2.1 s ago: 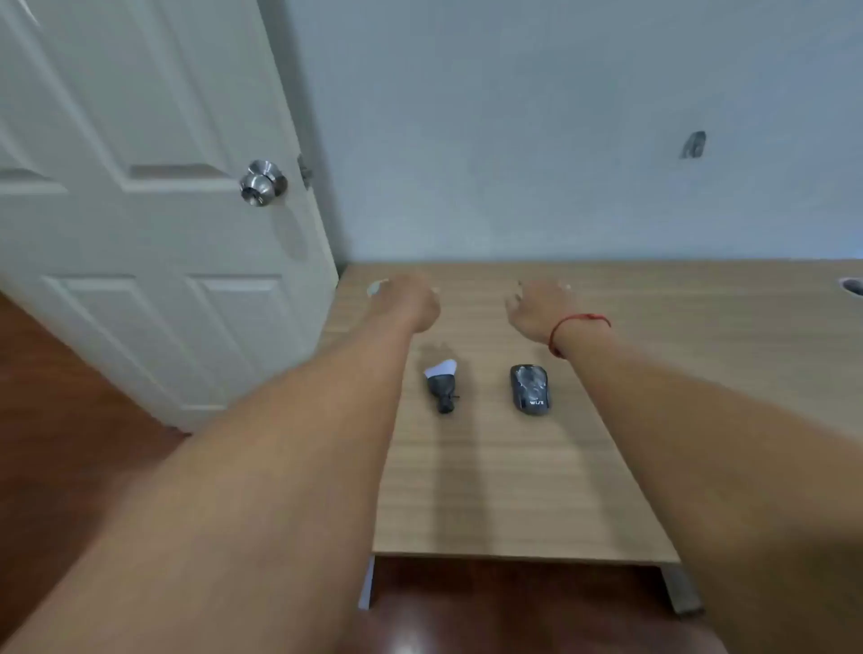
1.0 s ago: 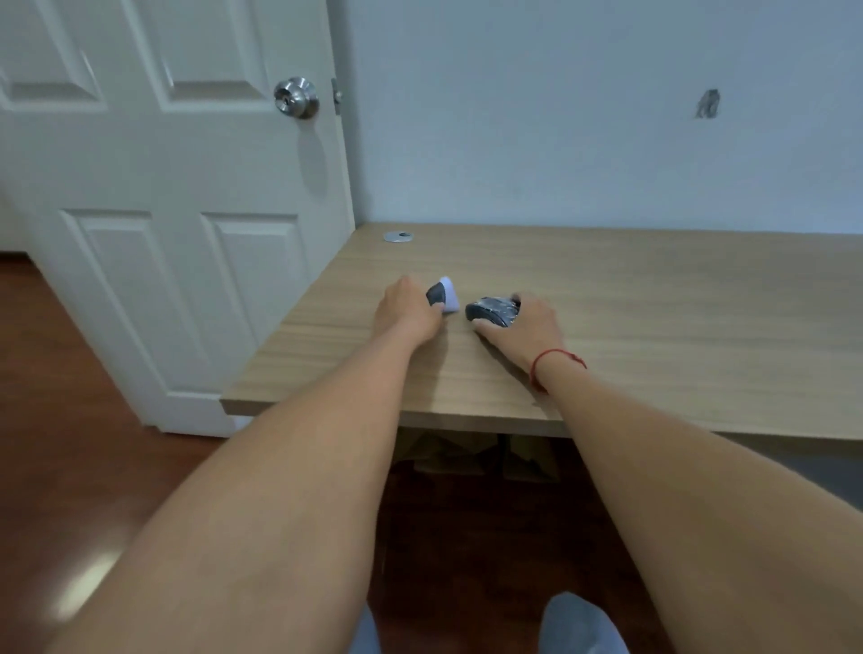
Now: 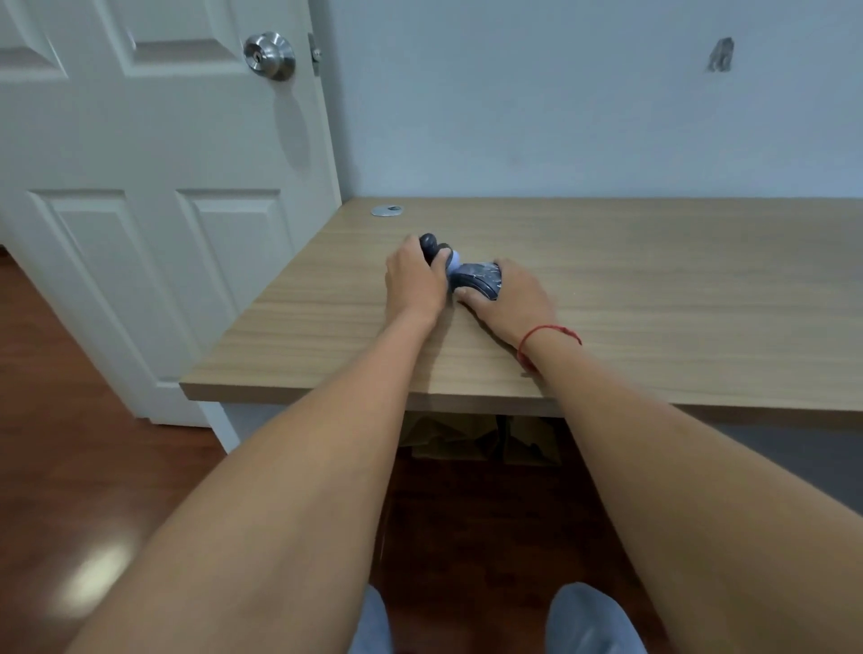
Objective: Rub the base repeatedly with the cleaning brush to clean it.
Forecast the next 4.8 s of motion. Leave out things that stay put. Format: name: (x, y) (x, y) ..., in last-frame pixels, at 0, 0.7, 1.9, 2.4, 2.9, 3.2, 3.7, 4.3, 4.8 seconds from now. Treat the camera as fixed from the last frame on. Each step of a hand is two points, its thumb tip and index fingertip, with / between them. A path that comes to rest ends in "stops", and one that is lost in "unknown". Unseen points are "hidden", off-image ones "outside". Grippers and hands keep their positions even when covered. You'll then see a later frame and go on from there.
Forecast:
left hand: (443, 245)/(429, 254) (431, 239)/(415, 243) (438, 249)/(429, 245) (434, 253)/(427, 246) (435, 244)/(425, 239) (445, 248)/(435, 242) (434, 240)/(423, 230) (444, 245)/(430, 231) (440, 247)/(423, 231)

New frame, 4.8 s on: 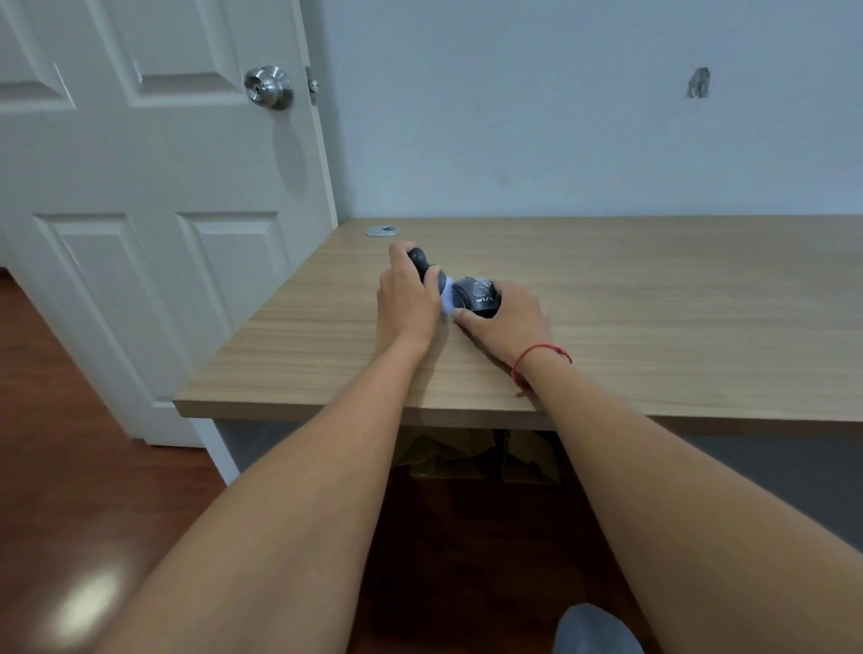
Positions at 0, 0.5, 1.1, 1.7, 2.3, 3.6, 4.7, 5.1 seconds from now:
left hand: (431, 265)/(414, 250) (434, 265)/(424, 262) (433, 260)/(423, 258) (427, 272)/(418, 273) (423, 265)/(420, 260) (405, 269)/(405, 265) (439, 260)/(430, 240) (435, 267)/(429, 249)
right hand: (453, 307)/(473, 296) (480, 289)/(481, 306) (478, 289)/(481, 302) (477, 293)/(485, 313) (443, 300)/(480, 293) (461, 305)/(486, 280) (470, 292)/(496, 289) (472, 295)/(503, 274)

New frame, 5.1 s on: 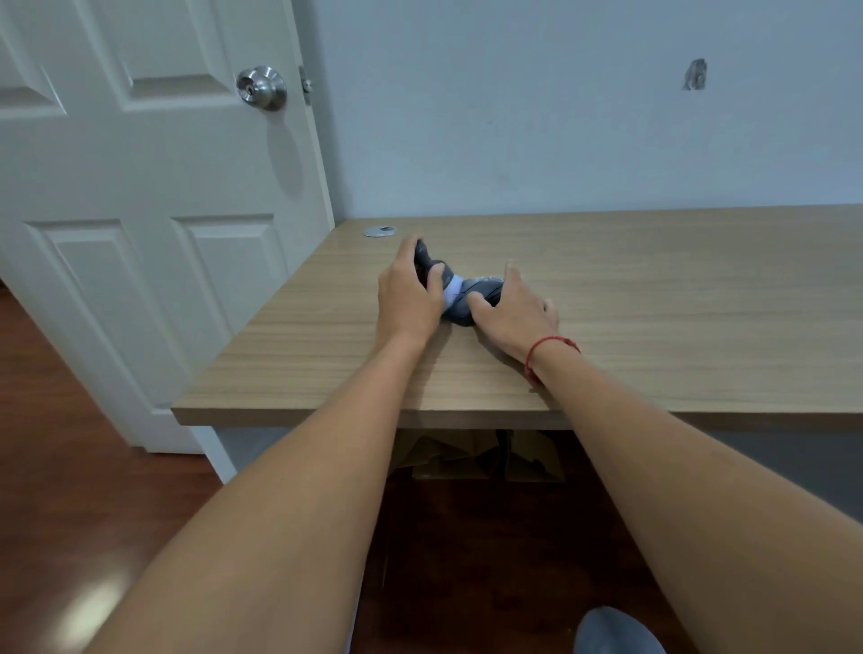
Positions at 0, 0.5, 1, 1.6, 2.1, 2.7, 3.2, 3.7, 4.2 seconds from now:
left hand: (436, 266)/(428, 248) (431, 269)/(426, 258) (436, 257)/(427, 237) (437, 264)/(433, 246) (441, 251)/(424, 218) (429, 259)/(415, 241) (425, 262)/(409, 249) (427, 268)/(422, 277) (430, 259)/(418, 255)
right hand: (473, 294)/(504, 271) (474, 293)/(495, 281) (482, 290)/(482, 280) (447, 312)/(480, 297) (450, 312)/(481, 294) (452, 315)/(478, 301) (448, 314)/(463, 301) (462, 311)/(473, 296) (456, 318)/(466, 296)

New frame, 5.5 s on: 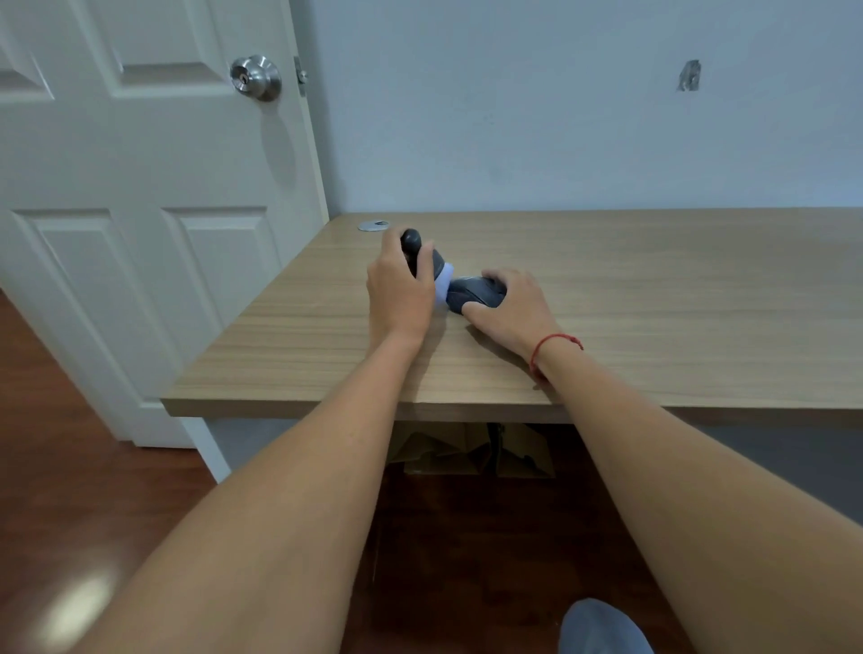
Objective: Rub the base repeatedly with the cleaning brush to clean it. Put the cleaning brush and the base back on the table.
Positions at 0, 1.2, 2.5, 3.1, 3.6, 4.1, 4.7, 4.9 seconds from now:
black cleaning brush with white bristles: (427, 262) (426, 275) (451, 259) (468, 271) (471, 270) (466, 267) (458, 277) (455, 279)
dark gray mouse-shaped base: (475, 294) (477, 291) (465, 299) (487, 299) (475, 308) (471, 308) (480, 305) (477, 312)
left hand: (427, 243)/(415, 238) (420, 252)/(413, 260) (451, 239)/(450, 225) (481, 248)/(483, 239) (486, 249)/(488, 241) (481, 244)/(481, 234) (475, 257)/(477, 247) (471, 254)/(473, 245)
right hand: (466, 308)/(475, 294) (451, 303)/(482, 278) (441, 318)/(458, 300) (449, 315)/(490, 271) (452, 319)/(492, 268) (451, 328)/(483, 274) (457, 324)/(484, 273) (483, 280)/(480, 295)

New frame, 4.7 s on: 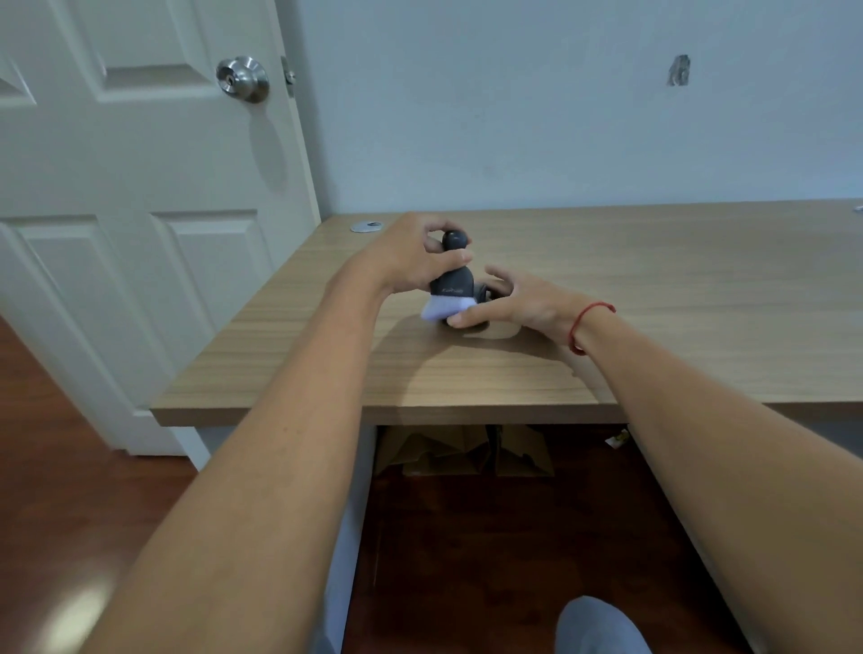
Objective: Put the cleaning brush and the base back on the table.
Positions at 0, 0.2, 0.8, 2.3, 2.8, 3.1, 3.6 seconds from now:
black cleaning brush with white bristles: (452, 278) (449, 280) (458, 282) (459, 258) (469, 261) (435, 264) (428, 286)
dark gray mouse-shaped base: (475, 305) (472, 312) (472, 312) (464, 303) (466, 309) (464, 302) (484, 283)
left hand: (468, 257)/(470, 246) (465, 254)/(467, 245) (474, 265)/(478, 249) (469, 241)/(469, 228) (483, 239)/(485, 227) (444, 264)/(440, 256) (443, 306)/(437, 299)
right hand: (452, 325)/(478, 273) (477, 280)/(475, 295) (470, 288)/(487, 270) (446, 316)/(483, 269) (445, 317)/(471, 271) (446, 315)/(483, 266) (470, 293)/(486, 277)

